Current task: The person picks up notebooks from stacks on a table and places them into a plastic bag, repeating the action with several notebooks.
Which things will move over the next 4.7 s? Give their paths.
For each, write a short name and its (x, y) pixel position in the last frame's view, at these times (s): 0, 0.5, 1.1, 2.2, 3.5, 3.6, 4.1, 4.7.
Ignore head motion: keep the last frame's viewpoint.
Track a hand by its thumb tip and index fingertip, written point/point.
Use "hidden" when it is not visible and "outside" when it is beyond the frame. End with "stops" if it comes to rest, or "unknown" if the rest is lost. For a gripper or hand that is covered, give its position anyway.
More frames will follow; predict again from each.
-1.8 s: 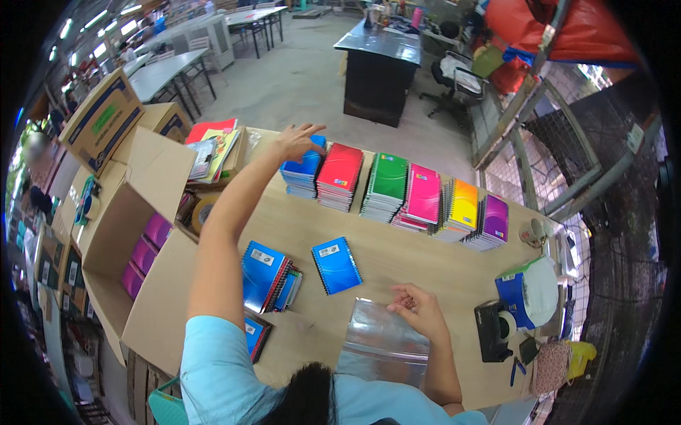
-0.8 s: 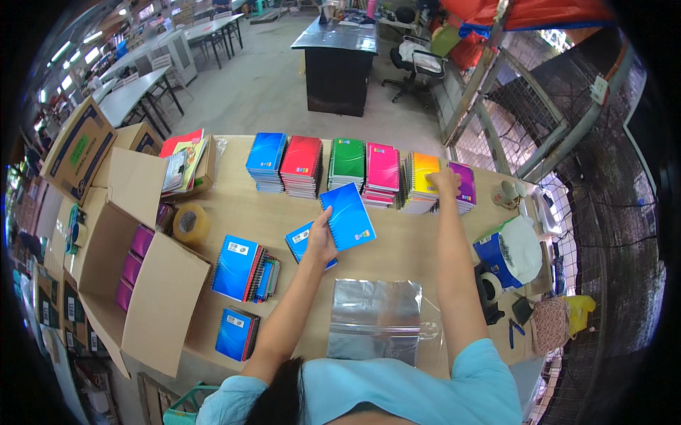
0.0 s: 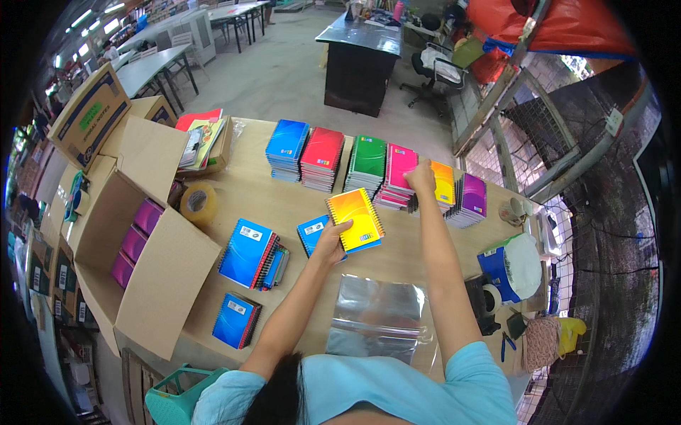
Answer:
bunch of spiral notebooks with blue cover: (356, 225) (348, 226) (327, 230) (321, 243) (333, 244) (340, 243) (354, 238) (378, 262)
pink spiral notebook: (401, 168) (346, 222) (324, 227) hidden hidden hidden hidden hidden
red spiral notebook: (322, 149) (322, 149) (319, 145) (322, 244) (329, 246) (336, 245) (353, 240) (374, 265)
yellow spiral notebook: (443, 183) (443, 183) (443, 183) (443, 183) (443, 183) (443, 183) (446, 178) (402, 239)
left hand: (351, 220)/(352, 209) (339, 222)/(346, 211) (318, 229)/(322, 219) (312, 240)/(322, 235) (330, 245)/(334, 236) (338, 244)/(339, 233) (353, 242)/(349, 229) (371, 252)/(384, 251)
right hand: (407, 172)/(423, 166) (376, 190)/(382, 178) (317, 152)/(340, 135) (307, 200)/(306, 192) (406, 207)/(412, 200) (434, 199)/(440, 193) (435, 196)/(438, 176) (398, 269)/(396, 253)

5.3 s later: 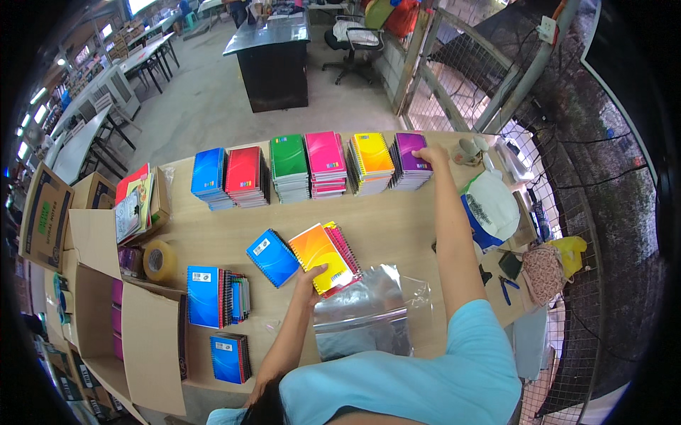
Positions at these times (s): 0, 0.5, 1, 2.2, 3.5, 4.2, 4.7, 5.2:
bunch of spiral notebooks with blue cover: (326, 258) (328, 260) (327, 261) (357, 325) (350, 224) (340, 267) (217, 370) (211, 367)
purple spiral notebook: (412, 152) (407, 146) (412, 149) (358, 321) hidden hidden hidden hidden
left hand: (326, 265)/(324, 251) (332, 266)/(330, 253) (329, 268)/(326, 254) (331, 301)/(354, 293) (355, 234)/(334, 209) (343, 282)/(316, 257) (215, 374)/(218, 370) (237, 377)/(220, 379)
right hand: (419, 151)/(437, 148) (412, 147)/(423, 146) (407, 151)/(416, 150) (358, 310)/(329, 296) (347, 234)/(361, 209) (348, 269)/(353, 254) (289, 378)/(277, 346) (335, 352)/(327, 333)

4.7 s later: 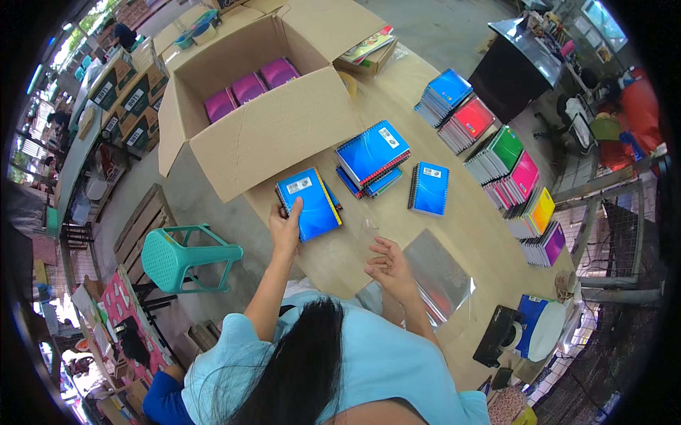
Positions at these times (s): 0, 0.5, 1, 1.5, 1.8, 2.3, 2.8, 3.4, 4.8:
bunch of spiral notebooks with blue cover: (309, 204) (295, 201) stops
bunch of spiral notebooks with blue cover: hidden (445, 93) (445, 93) (446, 72) (461, 80) (450, 129) (454, 196) (457, 195) (448, 242)
green spiral notebooks: hidden (500, 153) (500, 153) (500, 153) (491, 143) (513, 121) (451, 195) (455, 194) (419, 261)
pink spiral notebooks: hidden (517, 179) (517, 179) (517, 179) (517, 179) (517, 179) (514, 176) (502, 177) (450, 221)
red spiral notebook: hidden hidden hidden hidden (481, 114) (481, 114) (481, 114) (481, 114) (499, 244)
left hand: (295, 204)/(293, 204) (350, 230)/(336, 215) (441, 88)/(433, 76) (453, 66)/(440, 61) (465, 66)/(464, 69) (459, 113)/(457, 111) (459, 176)/(467, 185) (464, 167)/(474, 177) (464, 221)/(469, 234)
right hand: (363, 273)/(376, 242) (410, 292)/(417, 274) (460, 112)/(467, 115) (463, 75)/(471, 79) (487, 130)/(500, 134) (517, 140)/(527, 127) (526, 184)/(532, 181) (515, 186)/(519, 186) (507, 237)/(508, 241)

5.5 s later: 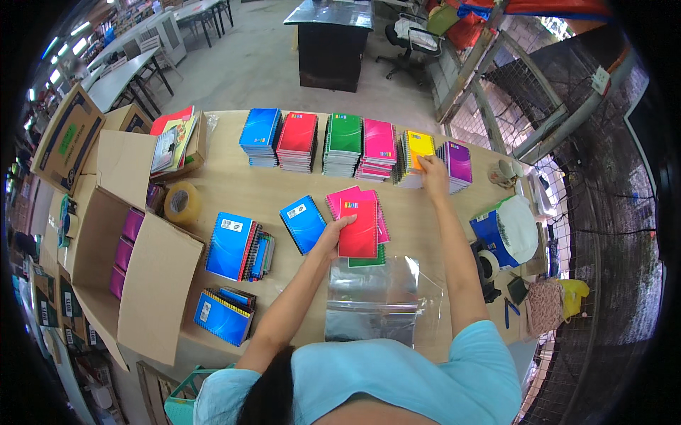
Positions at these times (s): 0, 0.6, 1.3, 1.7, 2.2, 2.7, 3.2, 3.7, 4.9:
bunch of spiral notebooks with blue cover: (359, 225) (395, 251) (382, 246) (398, 309) (424, 300) (408, 196) (402, 186) (409, 197) (424, 228)
bunch of spiral notebooks with blue cover: hidden hidden hidden hidden hidden hidden hidden (273, 122) (253, 131)
green spiral notebooks: (367, 260) (381, 288) (384, 277) (379, 316) hidden hidden hidden hidden hidden
pink spiral notebooks: (349, 198) (377, 215) (359, 209) hidden hidden hidden hidden hidden hidden
red spiral notebook: (359, 228) (404, 252) hidden hidden hidden hidden hidden hidden hidden
yellow spiral notebook: (420, 150) (377, 251) (375, 240) (366, 265) hidden hidden hidden hidden hidden
purple spiral notebook: (459, 161) (459, 161) (464, 157) (391, 280) hidden hidden hidden hidden hidden
left hand: (354, 215)/(362, 217) (374, 229)/(385, 237) (372, 231)/(377, 232) (373, 252)/(388, 254) (397, 270)/(393, 240) (396, 226)/(380, 189) (391, 224)/(377, 192) (401, 226)/(386, 196) (234, 129)/(229, 125)
right hand: (426, 166)/(424, 155) (404, 224)/(394, 224) (471, 174)/(471, 159) (428, 270)/(415, 271) (426, 280)/(414, 260) (394, 222)/(415, 190) (398, 217)/(407, 191) (393, 218)/(407, 206) (355, 208)/(359, 195)

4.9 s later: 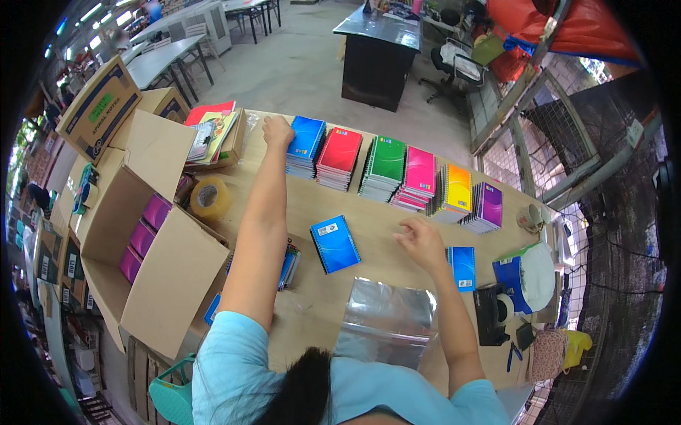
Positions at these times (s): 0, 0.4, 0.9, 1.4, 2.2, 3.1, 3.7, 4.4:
bunch of spiral notebooks with blue cover: (304, 137) (309, 138) (298, 110) (344, 185) (383, 234) (392, 235) (369, 257) (371, 259)
green spiral notebook: (387, 159) (387, 159) (385, 152) (396, 129) (384, 235) hidden hidden hidden
pink spiral notebook: (420, 170) (420, 170) (420, 170) (420, 170) (429, 169) (392, 234) hidden hidden
yellow spiral notebook: (458, 187) (458, 187) (458, 187) (458, 187) (458, 187) (467, 183) (368, 257) (366, 268)
red spiral notebook: (340, 150) (340, 150) (340, 150) (340, 150) (340, 150) (340, 150) (340, 150) (373, 237)
left hand: (286, 131)/(281, 125) (302, 136)/(290, 129) (295, 122)/(285, 115) (334, 180)/(334, 170) (376, 228)/(380, 216) (389, 229)/(391, 219) (364, 257)/(370, 247) (355, 245)/(367, 238)
right hand: (397, 237)/(403, 225) (402, 201)/(411, 200) (373, 164)/(385, 159) (397, 148)/(399, 143) (440, 170)/(450, 172) (472, 190)/(484, 189) (389, 214)/(397, 200) (391, 267)/(384, 256)

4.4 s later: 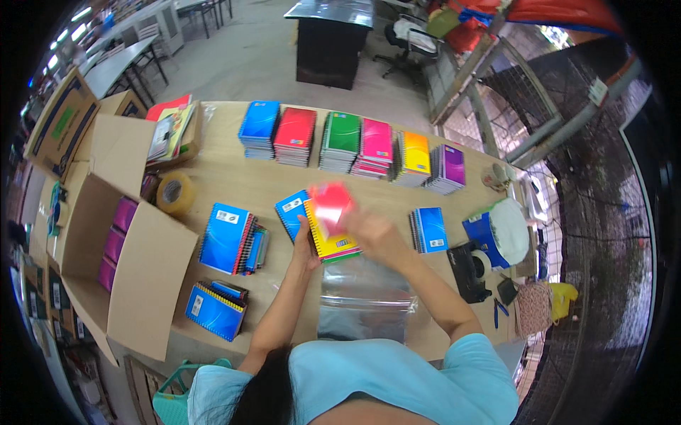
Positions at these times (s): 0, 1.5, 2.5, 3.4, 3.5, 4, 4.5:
bunch of spiral notebooks with blue cover: (335, 232) (354, 275) (388, 213) (384, 213) (385, 207) (383, 211) (413, 213)
purple spiral notebook: (453, 165) (356, 291) hidden hidden hidden hidden hidden
left hand: (316, 218)/(327, 210) (352, 284)/(350, 264) (392, 223)/(374, 192) (385, 223)/(370, 187) (382, 225)/(369, 190) (386, 225)/(379, 201) (391, 221)/(374, 190)
right hand: (355, 234)/(346, 224) (390, 300)/(395, 272) (387, 221)/(404, 197) (385, 214)/(390, 204) (389, 218)/(394, 200) (375, 226)/(396, 190) (420, 204)/(428, 204)

